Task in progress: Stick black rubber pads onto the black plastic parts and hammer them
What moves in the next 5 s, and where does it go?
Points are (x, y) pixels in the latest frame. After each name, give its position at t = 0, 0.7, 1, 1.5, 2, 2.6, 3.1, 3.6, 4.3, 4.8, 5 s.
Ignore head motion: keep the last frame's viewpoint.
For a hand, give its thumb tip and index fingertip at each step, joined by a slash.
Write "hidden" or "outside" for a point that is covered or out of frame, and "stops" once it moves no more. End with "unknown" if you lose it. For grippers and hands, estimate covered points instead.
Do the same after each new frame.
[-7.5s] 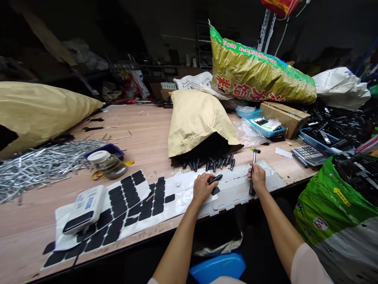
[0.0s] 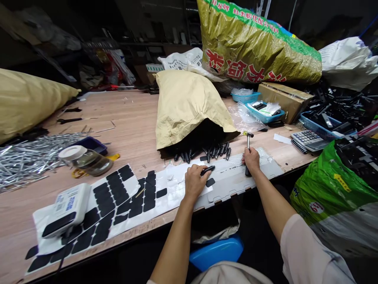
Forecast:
small hammer: (248, 151) (225, 176) (224, 174) (232, 163) (251, 157) (252, 155) (253, 155) (252, 156) (252, 157) (251, 157) (248, 163)
black plastic part: (207, 170) (208, 171) (208, 171) (209, 171) (208, 172) (230, 230) hidden hidden hidden hidden hidden
black plastic part: hidden hidden hidden hidden hidden hidden hidden hidden (203, 161) (211, 171) (211, 170)
left hand: (208, 172)/(207, 169) (210, 173)/(210, 169) (210, 173)/(210, 169) (209, 173)/(210, 169) (208, 173)/(209, 170) (226, 233)/(231, 229) (214, 219)/(213, 216) (221, 183)/(223, 183) (202, 166)/(203, 164) (213, 172)/(211, 169) (212, 172)/(211, 169)
right hand: (245, 148)/(244, 152) (229, 183)/(225, 174) (229, 181)/(224, 173) (232, 168)/(230, 164) (247, 153)/(247, 154) (249, 152)/(249, 155) (250, 152)/(249, 154) (249, 153)/(249, 155) (249, 152)/(248, 155) (249, 153)/(249, 155) (245, 161)/(243, 161)

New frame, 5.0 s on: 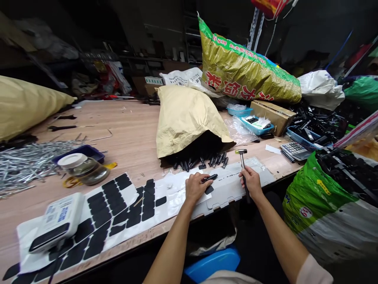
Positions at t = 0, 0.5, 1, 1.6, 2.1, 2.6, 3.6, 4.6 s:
small hammer: (244, 170) (227, 180) (221, 184) (244, 164) (244, 163) (244, 164) (242, 166) (224, 176)
left hand: (211, 180)/(210, 177) (210, 180)/(209, 177) (210, 181)/(210, 178) (209, 178)/(209, 177) (214, 234)/(212, 230) (211, 159)/(212, 160) (207, 178)/(208, 175) (208, 179)/(208, 175)
right hand: (241, 169)/(240, 168) (229, 187)/(224, 179) (224, 189)/(219, 185) (240, 160)/(241, 163) (242, 160)/(242, 164) (241, 160)/(241, 164) (241, 166)/(237, 167) (225, 178)/(222, 179)

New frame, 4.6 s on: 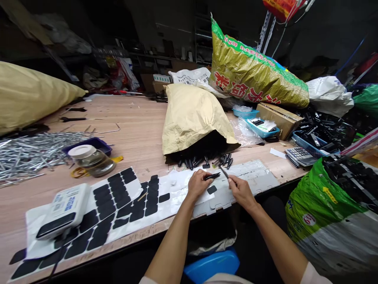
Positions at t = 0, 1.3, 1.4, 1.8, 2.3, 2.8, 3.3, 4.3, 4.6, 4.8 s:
small hammer: (228, 177) (247, 165) (247, 166) (246, 165) (248, 166) (232, 181) (228, 179) (247, 163) stops
black plastic part: hidden hidden hidden hidden (210, 178) (210, 179) (210, 178) (214, 190) (216, 232) hidden
left hand: (211, 179)/(212, 176) (223, 200)/(224, 198) (218, 174)/(215, 174) (208, 158)/(203, 160) (211, 179)/(211, 175) (211, 180)/(210, 177) (212, 180)/(212, 176) (214, 194)/(215, 192) (217, 233)/(216, 235) (214, 239)/(213, 236)
right hand: (229, 179)/(225, 181) (244, 162)/(244, 167) (244, 162)/(244, 167) (244, 162)/(244, 167) (245, 162)/(244, 166) (235, 185)/(230, 187) (231, 185)/(225, 181) (245, 160)/(244, 160) stops

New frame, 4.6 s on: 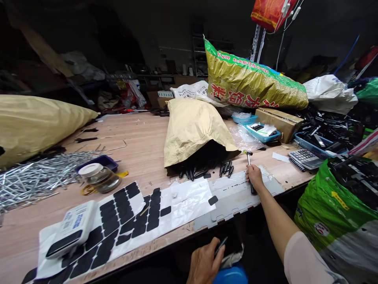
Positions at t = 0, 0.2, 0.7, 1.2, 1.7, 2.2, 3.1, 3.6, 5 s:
small hammer: (250, 169) (250, 170) (250, 169) (250, 168) (242, 178) (229, 190) (251, 172) (251, 172) (249, 176)
left hand: (221, 246)/(221, 249) (219, 253)/(218, 250) (221, 166)/(220, 169) (211, 189)/(211, 190) (212, 191)/(213, 187) (212, 191)/(213, 187) (214, 195)/(213, 193) (224, 250)/(225, 235) (216, 190)/(215, 187)
right hand: (247, 166)/(246, 167) (247, 166)/(246, 167) (248, 166)/(246, 167) (248, 166)/(246, 167) (241, 182)/(238, 179) (233, 197)/(229, 191) (247, 168)/(247, 173) (247, 169)/(248, 173) (248, 174)/(245, 175)

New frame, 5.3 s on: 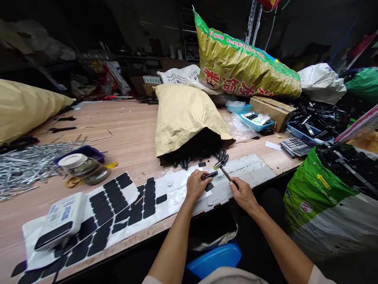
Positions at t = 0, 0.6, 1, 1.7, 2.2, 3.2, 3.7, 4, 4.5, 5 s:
small hammer: (229, 177) (222, 183) (240, 162) (242, 160) (242, 160) (242, 160) (243, 158) (234, 169) (226, 175) (238, 160)
black plastic part: (210, 175) (208, 176) (211, 175) (224, 231) hidden hidden hidden hidden hidden hidden
left hand: (210, 178)/(209, 175) (210, 178)/(210, 176) (210, 178)/(210, 175) (218, 232)/(221, 233) (215, 184)/(214, 187) (208, 173)/(208, 172) stops
right hand: (231, 183)/(228, 182) (226, 187)/(222, 183) (238, 158)/(238, 163) (240, 156)/(239, 161) (240, 157)/(239, 162) (241, 157)/(240, 161) (242, 155)/(241, 161) (235, 174)/(233, 171) (230, 181)/(225, 171) (237, 164)/(235, 164)

